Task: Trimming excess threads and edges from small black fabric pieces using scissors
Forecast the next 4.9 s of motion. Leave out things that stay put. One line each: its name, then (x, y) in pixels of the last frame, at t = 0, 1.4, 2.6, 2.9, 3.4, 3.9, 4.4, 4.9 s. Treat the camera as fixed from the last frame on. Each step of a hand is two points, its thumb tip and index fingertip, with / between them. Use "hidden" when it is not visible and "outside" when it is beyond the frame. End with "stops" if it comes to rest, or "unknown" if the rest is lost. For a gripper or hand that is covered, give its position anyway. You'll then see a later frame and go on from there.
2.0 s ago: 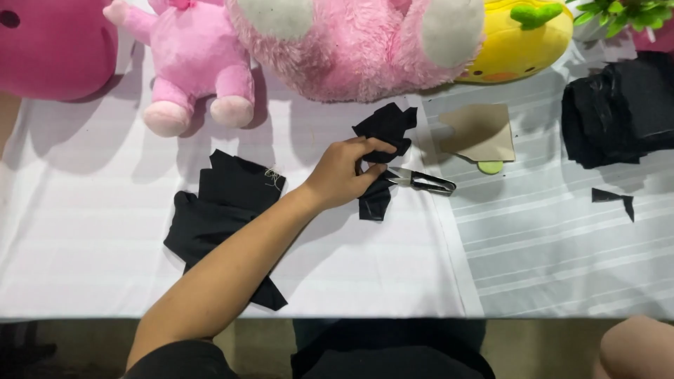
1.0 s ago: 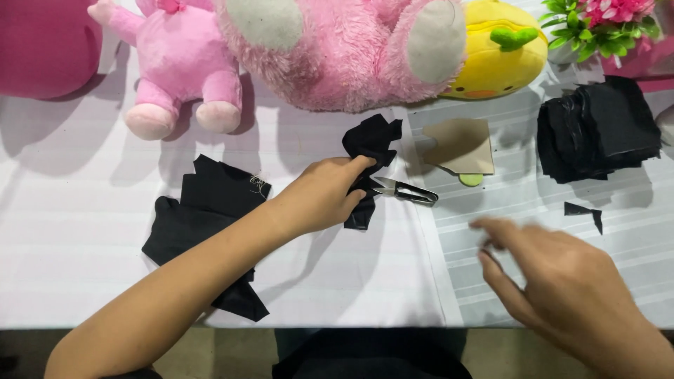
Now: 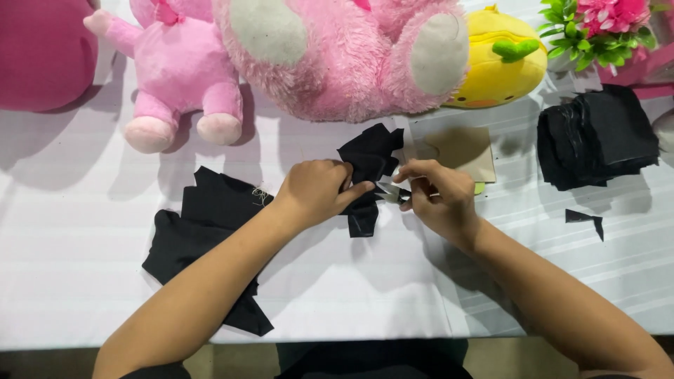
small black fabric piece: (361, 214) (357, 213) (369, 185) (368, 184) (372, 174) (378, 212) (382, 223) (365, 200)
left hand: (367, 183)/(340, 190) (371, 191)/(374, 184) (366, 192)/(370, 177) (362, 181)/(365, 167) (357, 166)/(369, 136) (371, 197)/(382, 169) (379, 209)/(389, 172) (366, 200)/(365, 193)
right hand: (417, 174)/(400, 174) (402, 171)/(393, 160) (403, 175)/(401, 171) (410, 172)/(406, 179) (394, 182)/(395, 161) (393, 195)/(382, 191) (385, 208)/(380, 208) (384, 198)/(384, 190)

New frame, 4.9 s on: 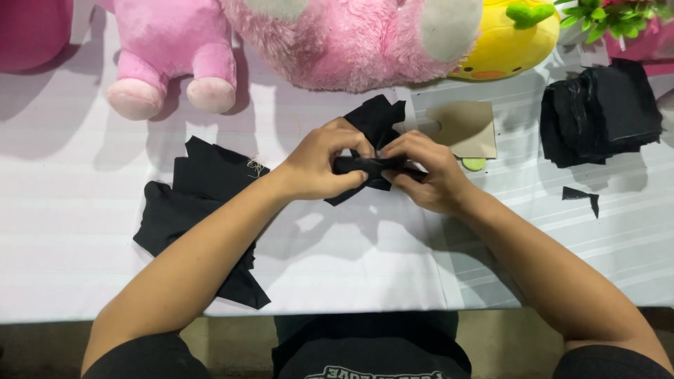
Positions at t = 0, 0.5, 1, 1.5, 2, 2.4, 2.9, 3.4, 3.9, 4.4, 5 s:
black-handled thread snips: (411, 173) (411, 173) (411, 173) (411, 173) (411, 173) (410, 166) (413, 172) (414, 149) (405, 163) (407, 181) (412, 150)
left hand: (366, 173)/(365, 165) (364, 173)/(364, 164) (351, 165)/(378, 159) (372, 167)/(377, 172) (373, 170)/(369, 162) (357, 153)/(370, 150) (359, 140)/(369, 139) (355, 139)/(377, 144) (364, 155)/(379, 139) (367, 153)/(379, 145) (363, 154)/(375, 139)
right hand: (384, 170)/(384, 162) (389, 162)/(382, 158) (388, 168)/(380, 167) (383, 170)/(380, 156) (393, 159)/(391, 152) (406, 181)/(418, 162) (413, 182)/(419, 174) (400, 157)/(398, 129) (384, 172)/(381, 152) (386, 193)/(400, 199) (415, 141)/(389, 149)

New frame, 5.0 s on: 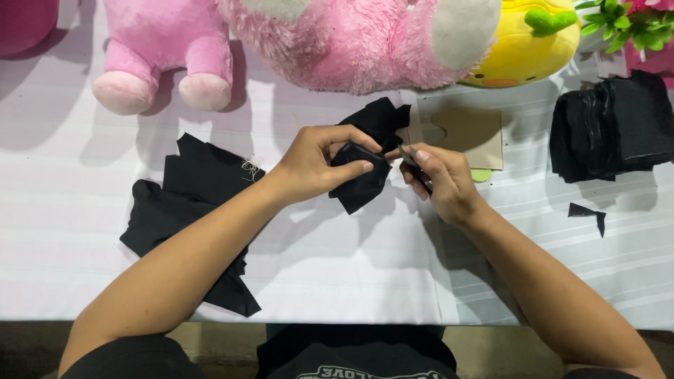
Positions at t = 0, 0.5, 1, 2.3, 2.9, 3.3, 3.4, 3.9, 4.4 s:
small black fabric piece: (360, 181) (359, 182) (361, 179) (364, 184) (369, 199) (369, 183) (367, 181) (359, 192) (360, 190)
black-handled thread snips: (415, 167) (404, 180) (407, 190) (405, 176) (405, 189) (426, 150) (428, 161) (407, 181) (411, 171)
left hand: (363, 163)/(376, 148) (363, 158)/(372, 149) (349, 144)/(364, 153) (364, 149)/(372, 138) (363, 155)/(378, 156) (355, 148)/(371, 149) (355, 147)/(370, 146) (363, 163)/(374, 153) (364, 164)/(375, 151)
right hand: (418, 152)/(391, 158) (383, 182)/(380, 175) (382, 187)/(392, 195) (385, 184)/(380, 193) (382, 205)/(385, 209) (412, 148)/(400, 142) (433, 141)/(403, 145) (378, 197)/(378, 181) (413, 154)/(385, 161)

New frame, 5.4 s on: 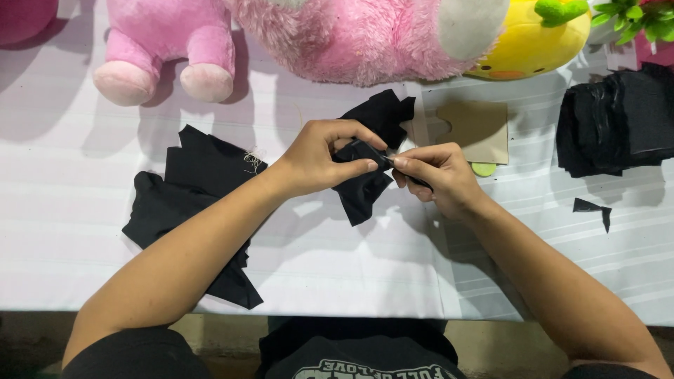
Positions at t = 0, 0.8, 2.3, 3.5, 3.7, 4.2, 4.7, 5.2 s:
right hand: (398, 162)/(388, 167) (396, 161)/(388, 162) (395, 159)/(384, 159) (394, 157)/(385, 152) (394, 155)/(386, 151) (393, 161)/(383, 159) stops

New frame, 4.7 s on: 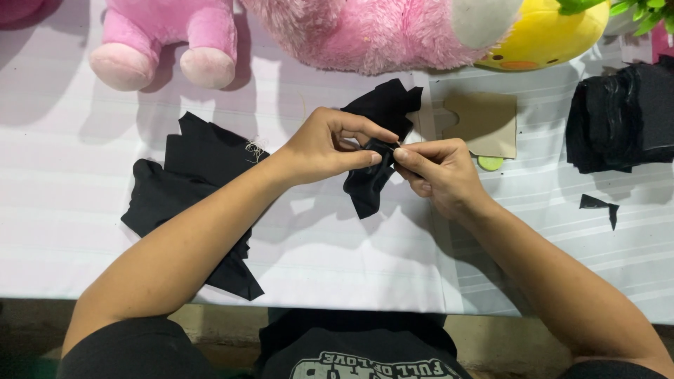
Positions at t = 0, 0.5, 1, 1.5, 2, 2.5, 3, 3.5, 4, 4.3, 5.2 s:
black-handled thread snips: (402, 153) (403, 155) (400, 162) (396, 162) (391, 163) (390, 162) (388, 162) (422, 151) (443, 144) (447, 163) outside
left hand: (378, 155)/(397, 133) (377, 157)/(397, 138) (376, 166)/(397, 147) (376, 168)/(399, 146) (376, 173)/(399, 150) (377, 174)/(400, 151) (377, 175)/(401, 148) (372, 165)/(395, 135) (373, 148)/(387, 112) (373, 155)/(389, 144) (373, 153)/(363, 141)
right hand: (399, 153)/(389, 152) (397, 155)/(389, 154) (395, 160)/(390, 167) (393, 160)/(390, 170) (390, 162)/(394, 173) (390, 162)/(393, 174) (388, 164)/(395, 176) (398, 148)/(401, 139) (418, 127)/(417, 129) (429, 158)/(428, 157) outside

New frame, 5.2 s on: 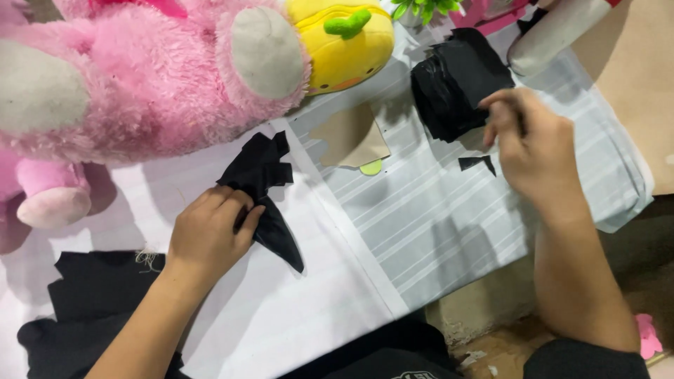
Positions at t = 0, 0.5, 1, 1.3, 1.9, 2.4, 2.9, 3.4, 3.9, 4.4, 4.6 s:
small black fabric piece: (274, 230) (271, 221) (264, 220) (241, 232) (244, 227) (247, 222) (256, 220) (263, 203) (259, 203) (254, 222) (243, 217)
black-handled thread snips: (516, 118) (414, 200) hidden hidden hidden (338, 172) (305, 205) (315, 196) (313, 198) (316, 191) (314, 189)
left hand: (260, 209)/(247, 202) (259, 193)/(255, 201) (249, 192)/(249, 197) (239, 190)/(236, 199) (256, 198)/(261, 200) (264, 209)/(267, 211) (258, 201)/(259, 204) (255, 203)/(251, 201) (232, 194)/(238, 184) (249, 199)/(249, 184) (235, 186)/(232, 167)
right hand: (496, 117)/(493, 129) (424, 205)/(389, 199) (348, 210)/(333, 202) (362, 218)/(332, 207) (299, 208)/(291, 208) (315, 166)/(311, 169) (285, 223)/(278, 215) (287, 203)/(266, 187) (286, 204)/(264, 188) (283, 201)/(280, 208) (282, 198)/(282, 209)

